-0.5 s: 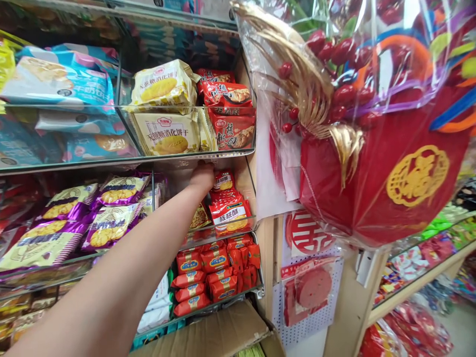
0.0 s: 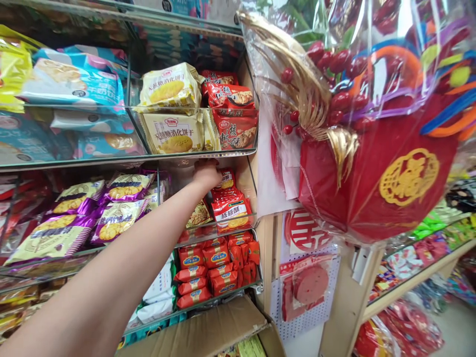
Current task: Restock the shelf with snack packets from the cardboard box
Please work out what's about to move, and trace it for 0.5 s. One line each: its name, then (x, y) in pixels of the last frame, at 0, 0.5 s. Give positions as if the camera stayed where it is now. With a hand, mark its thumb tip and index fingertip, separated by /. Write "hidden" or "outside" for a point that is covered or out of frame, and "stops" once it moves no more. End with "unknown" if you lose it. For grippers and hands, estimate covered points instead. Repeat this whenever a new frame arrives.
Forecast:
red walnut cookie packet: (225, 179) (218, 193)
left hand: (222, 173)/(221, 166) outside

